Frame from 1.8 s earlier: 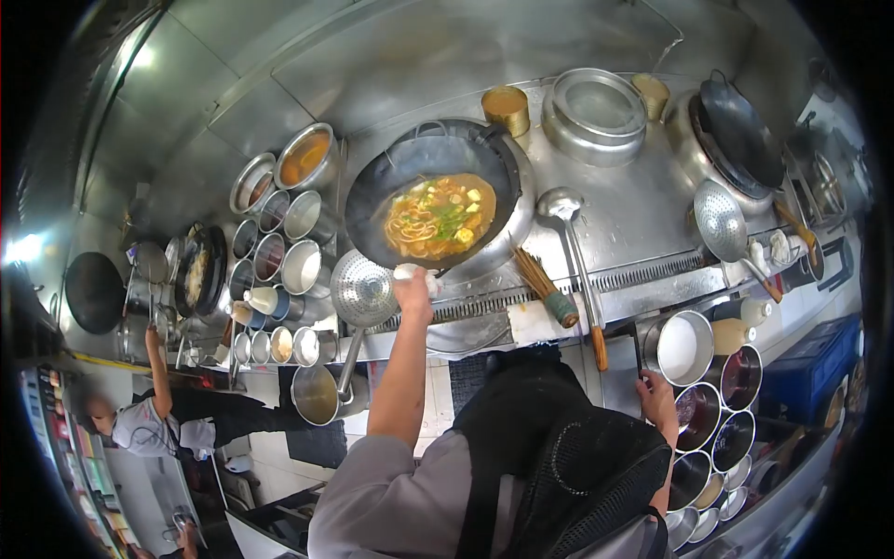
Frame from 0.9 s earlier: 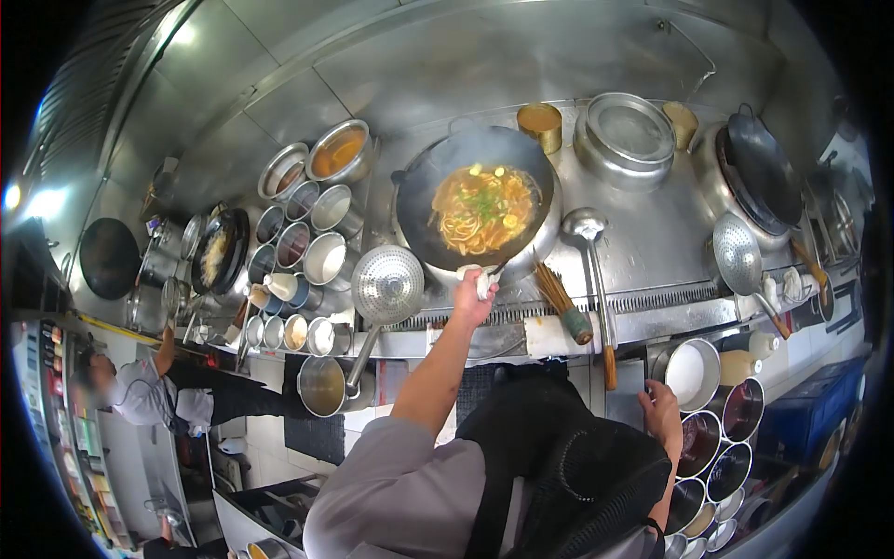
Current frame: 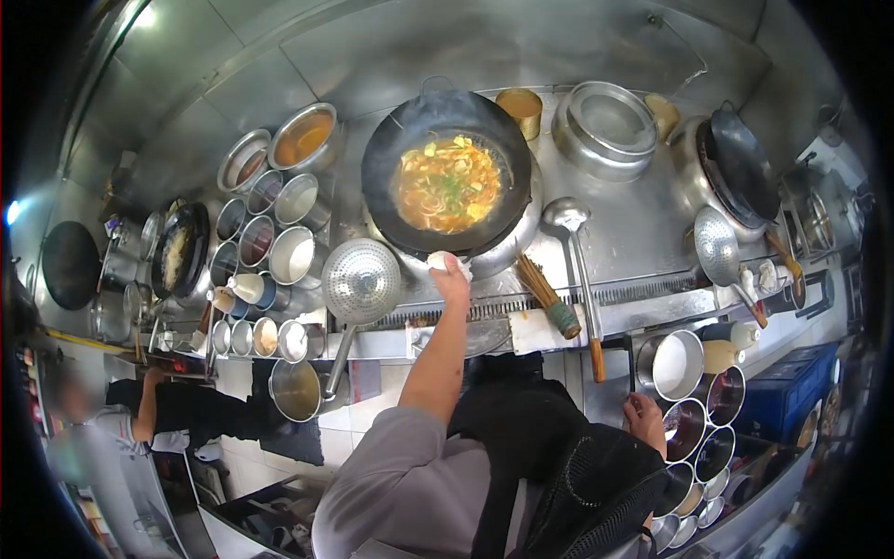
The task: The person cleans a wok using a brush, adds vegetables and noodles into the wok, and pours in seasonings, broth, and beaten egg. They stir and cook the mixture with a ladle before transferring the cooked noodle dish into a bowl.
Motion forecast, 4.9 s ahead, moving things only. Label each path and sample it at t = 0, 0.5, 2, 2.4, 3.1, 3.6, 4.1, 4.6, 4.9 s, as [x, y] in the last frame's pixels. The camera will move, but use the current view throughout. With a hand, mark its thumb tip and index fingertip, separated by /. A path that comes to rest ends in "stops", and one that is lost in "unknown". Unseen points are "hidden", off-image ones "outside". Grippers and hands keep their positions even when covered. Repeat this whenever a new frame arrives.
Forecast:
large black wok: [446, 175] [442, 173] [451, 195] [451, 203] [459, 205] [459, 203] [452, 185] stops
white cloth: [447, 264] [422, 261] [424, 277] [435, 278] [445, 279] [449, 279] [458, 271] stops
left hand: [449, 252]/[441, 262] [425, 251]/[414, 260] [420, 263]/[427, 265] [440, 266]/[442, 267] [450, 263]/[454, 268] [446, 264]/[452, 267] [462, 257]/[465, 261] stops
right hand: [627, 407]/[633, 395] [629, 419]/[637, 409] [623, 390]/[629, 375] [628, 387]/[633, 372] [624, 373]/[628, 356] [616, 370]/[620, 351] [615, 370]/[619, 350] [608, 366]/[613, 343] [599, 351]/[610, 324]

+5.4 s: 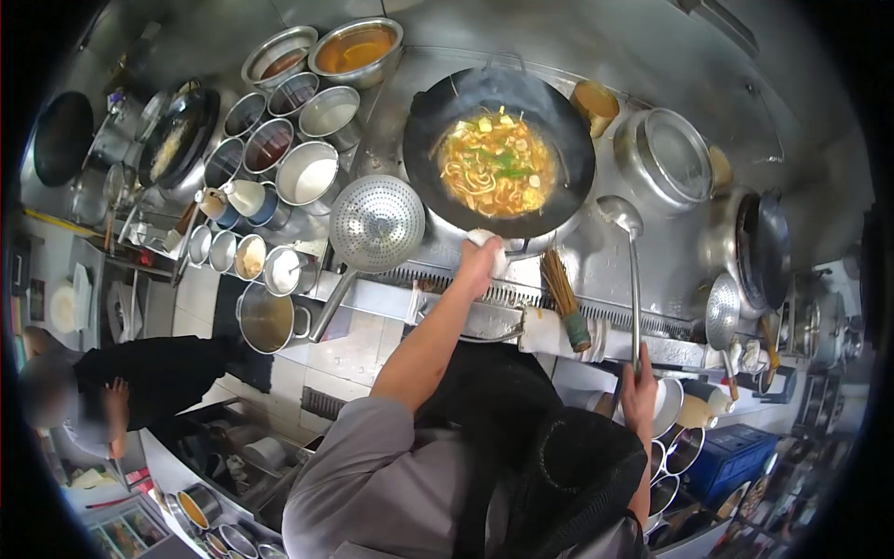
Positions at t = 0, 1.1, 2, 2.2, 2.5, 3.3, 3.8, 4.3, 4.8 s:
large black wok: [499, 154] [493, 154] [493, 149] [499, 150] [503, 151] [515, 175] [603, 337] [562, 534] outside
long steel ladle with wooden handle: [636, 300] [556, 254] [594, 199] [568, 201] [572, 189] [545, 277] [548, 427] outside outside
white cloth: [487, 247] [490, 248] [488, 248] [487, 251] [485, 251] [455, 274] [463, 353] [488, 479] outside
left hand: [499, 239]/[498, 233] [501, 246]/[492, 237] [505, 239]/[507, 234] [504, 245]/[504, 234] [499, 244]/[498, 237] [464, 278]/[467, 263] [473, 353]/[477, 352] [488, 485]/[501, 483] outside
right hand: [629, 370]/[644, 344] [572, 307]/[581, 283] [590, 263]/[606, 241] [574, 250]/[585, 224] [586, 242]/[592, 215] [548, 344]/[563, 320] [503, 478]/[537, 467] outside outside

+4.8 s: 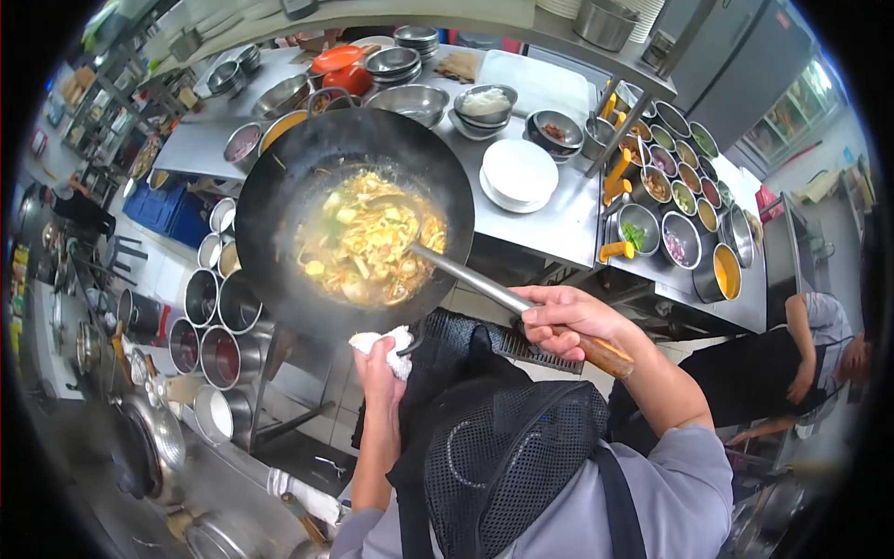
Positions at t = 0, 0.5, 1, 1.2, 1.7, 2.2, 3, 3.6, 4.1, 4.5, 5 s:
large black wok: [355, 221] [398, 130] [406, 119] [413, 118] [425, 113] [427, 104] [427, 108] [433, 109] [431, 107] [428, 111] [427, 113]
long steel ladle with wooden handle: [482, 284] [593, 172] [591, 195] [575, 167] [566, 165] [605, 174] [581, 166] [521, 172] [579, 185] [599, 174] [523, 124]
white cloth: [384, 347] [427, 239] [435, 223] [442, 222] [447, 214] [451, 201] [444, 207] [447, 215] [445, 213] [443, 213] [446, 222]
left hand: [387, 339]/[385, 334] [433, 232]/[419, 226] [440, 216]/[425, 211] [447, 214]/[435, 210] [454, 207]/[439, 202] [456, 194]/[440, 190] [451, 198]/[435, 194] [453, 208]/[439, 202] [447, 206]/[438, 200] [447, 205]/[434, 199] [454, 215]/[437, 208]
right hand: [528, 315]/[504, 295] [638, 208]/[614, 196] [623, 259]/[620, 227] [611, 225]/[606, 190] [612, 203]/[595, 185] [650, 231]/[641, 198] [640, 214]/[622, 182] [583, 221]/[564, 187] [642, 232]/[621, 205] [669, 228]/[647, 199] [582, 166]/[560, 139]

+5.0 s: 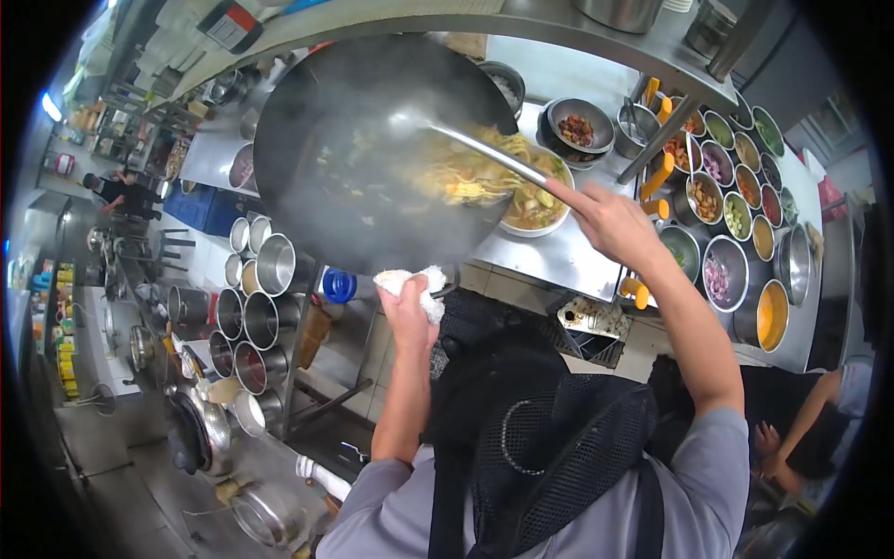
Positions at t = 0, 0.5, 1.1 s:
long steel ladle with wooden handle: [503, 159] [607, 211] [572, 191]
right hand: [586, 215]/[553, 180] [683, 288]/[661, 247] [652, 244]/[623, 208]

